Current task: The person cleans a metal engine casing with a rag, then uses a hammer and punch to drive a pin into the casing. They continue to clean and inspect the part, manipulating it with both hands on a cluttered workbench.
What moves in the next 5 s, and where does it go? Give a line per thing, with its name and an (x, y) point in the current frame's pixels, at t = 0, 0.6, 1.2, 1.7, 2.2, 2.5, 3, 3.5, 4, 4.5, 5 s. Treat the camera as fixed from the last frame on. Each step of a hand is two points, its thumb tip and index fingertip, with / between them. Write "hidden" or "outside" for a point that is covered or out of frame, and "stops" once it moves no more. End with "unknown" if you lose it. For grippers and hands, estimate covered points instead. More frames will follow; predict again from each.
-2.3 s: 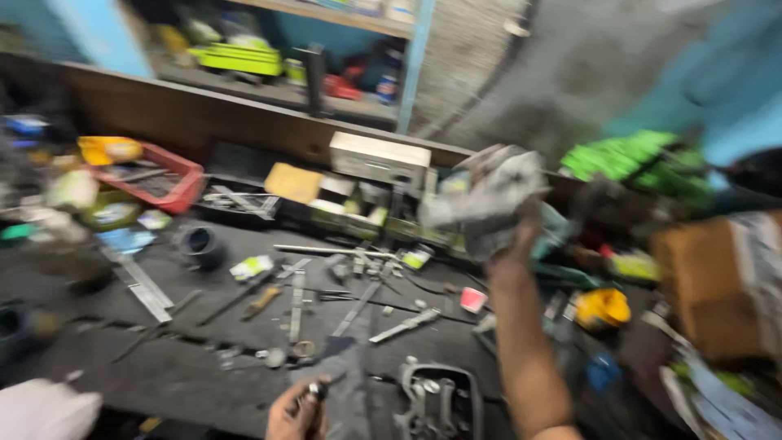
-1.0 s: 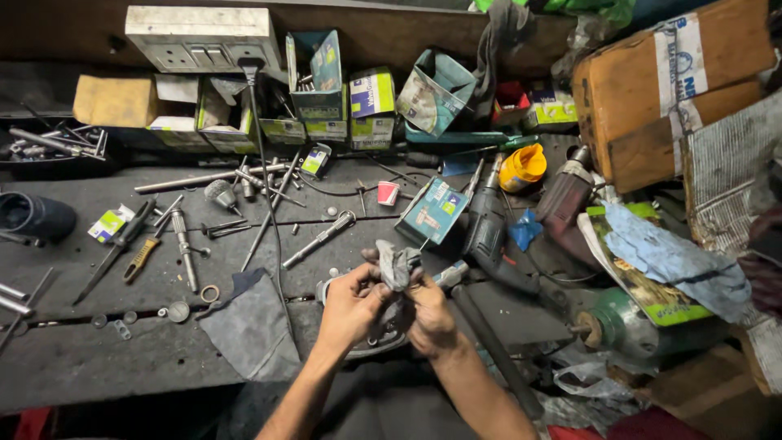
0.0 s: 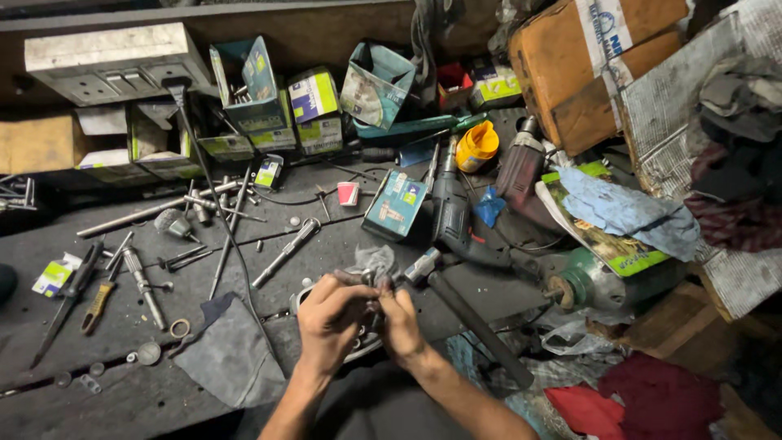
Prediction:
gray cleaning rag: (374, 266) (397, 274) (388, 273) (392, 275) (357, 275) (359, 283) (369, 321) (405, 304) (456, 269) stops
small metal valve guide: (370, 281) hidden hidden hidden hidden hidden hidden hidden hidden (317, 308) (336, 304)
left hand: (368, 300)/(371, 288) (381, 337)/(397, 310) (376, 306)/(365, 291) (373, 305)/(366, 288) (363, 313)/(367, 304) (342, 319)/(357, 309) (338, 342)/(344, 311) (305, 331)/(308, 297) (336, 325)/(329, 302) (321, 309)/(322, 296) (333, 312)/(332, 280)
right hand: (380, 285)/(363, 292) (401, 273)/(385, 291) (381, 280)/(366, 285) (385, 284)/(376, 287) (386, 277)/(355, 281) (366, 295)/(350, 291) (363, 337)/(360, 336) (412, 302)/(401, 292) (348, 326)/(341, 273) (355, 288)/(360, 271) (365, 281)/(376, 273)

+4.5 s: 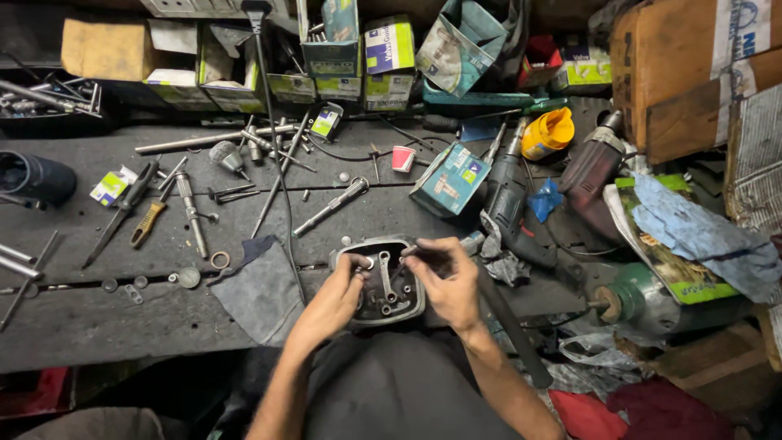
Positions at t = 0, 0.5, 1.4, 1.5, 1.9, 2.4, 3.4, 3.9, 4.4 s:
small metal valve guide: (363, 270) (386, 271) (380, 273) (374, 272) (357, 272) (369, 270) (344, 266) hidden hidden
thin steel engine valve: (409, 252) (412, 255) (408, 269) (408, 269) (379, 297) (387, 289) (369, 284) hidden hidden
left hand: (367, 272)/(369, 260) (381, 279)/(386, 247) (380, 281)/(385, 245) (379, 278)/(378, 243) (359, 280)/(351, 247) (362, 280)/(382, 278) (356, 276)/(357, 272) (377, 293)/(397, 269) outside
right hand: (409, 259)/(417, 243) (421, 255)/(434, 249) (413, 279)/(427, 274) (416, 275)/(430, 272) (403, 325)/(398, 316) (410, 322)/(401, 323) (399, 311)/(390, 315) (411, 273)/(428, 253) (390, 191)/(391, 171)

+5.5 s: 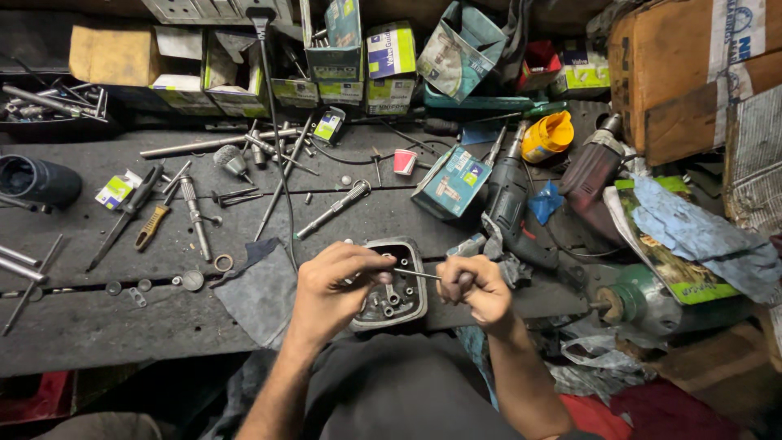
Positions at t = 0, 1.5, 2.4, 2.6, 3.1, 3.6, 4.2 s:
small metal valve guide: (381, 271) (329, 268) hidden hidden (425, 316) hidden hidden
thin steel engine valve: (418, 274) (364, 279) (378, 271) (385, 287) (412, 341) (396, 174) (366, 135)
left hand: (388, 283)/(390, 262) (341, 276)/(331, 265) (337, 260)/(329, 262) (347, 264)/(335, 258) (437, 373)/(445, 293) outside (319, 346)/(356, 318)
right hand: (458, 273)/(458, 296) (399, 313)/(383, 311) (387, 292)/(384, 303) (392, 287)/(390, 295) (422, 285)/(469, 272) (386, 176)/(376, 169) (365, 124)/(364, 111)

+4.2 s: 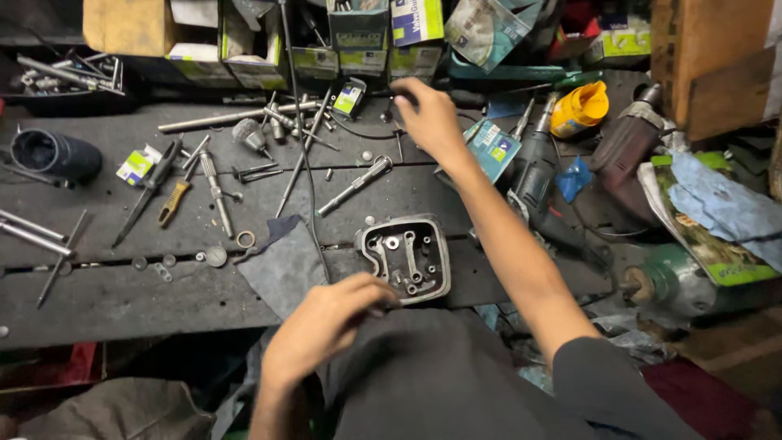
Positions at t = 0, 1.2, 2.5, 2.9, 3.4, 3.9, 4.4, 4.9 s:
steel punch: (354, 186) (354, 186) (373, 172) (388, 158) (391, 173) (388, 179) (394, 180) (393, 187)
left hand: (354, 324)/(391, 298) (328, 203)/(338, 185) (364, 188)/(361, 176) (381, 177)/(373, 160) (403, 173)/(407, 176) (396, 184)/(406, 180) (406, 182)/(410, 183) (418, 189)/(400, 208)
right hand: (394, 96)/(393, 81) (454, 230)/(449, 220) (519, 243)/(524, 233) (512, 243)/(516, 231) (513, 228)/(516, 219) (507, 230)/(509, 221) (500, 234)/(501, 224) (490, 260)/(516, 242)

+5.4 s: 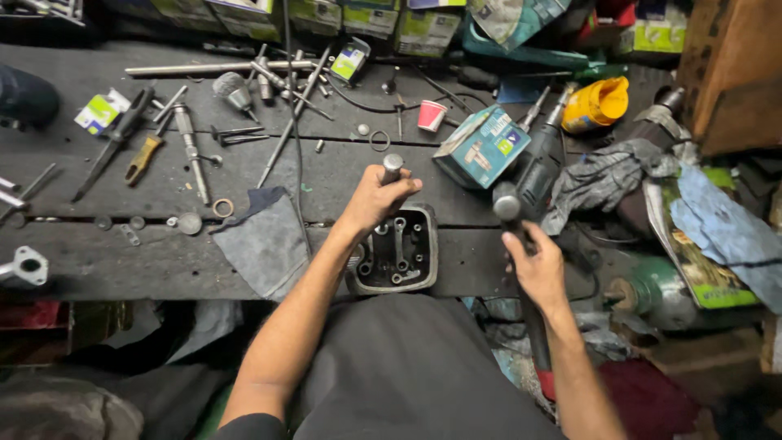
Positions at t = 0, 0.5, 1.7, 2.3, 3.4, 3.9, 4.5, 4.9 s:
steel punch: (391, 175) (395, 183) (390, 183) (390, 187) (389, 192) (390, 191) (390, 197) (393, 203)
black-handled hammer: (525, 275) (529, 251) (515, 246) (501, 258) (512, 258) (506, 237) (608, 189) (501, 272)
left hand: (416, 184)/(398, 198) (418, 199)/(393, 206) (410, 202)/(388, 207) (411, 202)/(397, 210) (414, 204)/(398, 213) (415, 205)/(389, 213) (410, 213)/(387, 218) (413, 218)/(410, 210)
right hand: (505, 237)/(509, 225) (538, 212)/(499, 221) (450, 189)/(429, 175) (438, 204)/(424, 191) (447, 185)/(427, 185) (449, 178)/(440, 156) (613, 182)/(546, 121) (442, 206)/(425, 211)

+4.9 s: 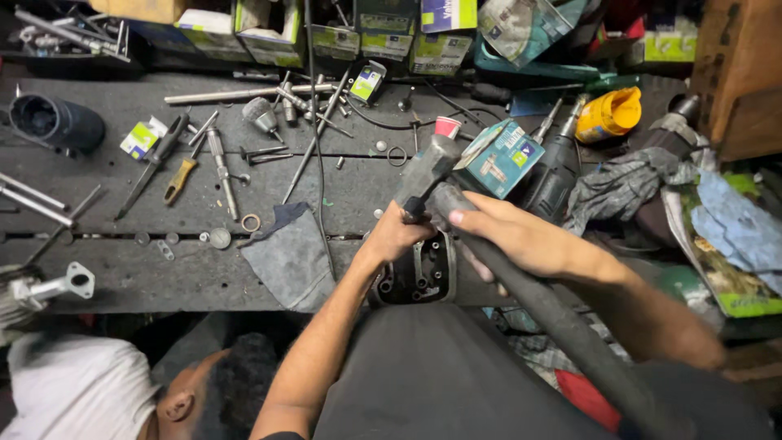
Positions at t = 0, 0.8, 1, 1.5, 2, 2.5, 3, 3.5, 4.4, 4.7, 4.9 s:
black-handled hammer: (519, 279) (515, 288) (511, 289) (606, 199) (529, 274) (513, 295) (661, 278) (524, 304) (509, 309) (664, 325) (646, 194)
left hand: (431, 229)/(429, 221) (432, 230)/(421, 222) (432, 230)/(428, 222) (435, 232)/(413, 235) (433, 234)/(413, 238) (431, 235)/(418, 234) (433, 234)/(415, 239) (432, 239)/(420, 235) (435, 245)/(429, 227) (431, 241)/(413, 245) (434, 242)/(413, 246)
right hand: (461, 217)/(444, 222) (454, 237)/(454, 228) (454, 235)/(439, 237) (577, 253)/(553, 173) (500, 241)/(486, 232) (477, 254)/(471, 240) (636, 297)/(612, 266) (471, 245)/(446, 243) (466, 256)/(449, 264) (644, 263)/(604, 242) (650, 219)/(636, 178)

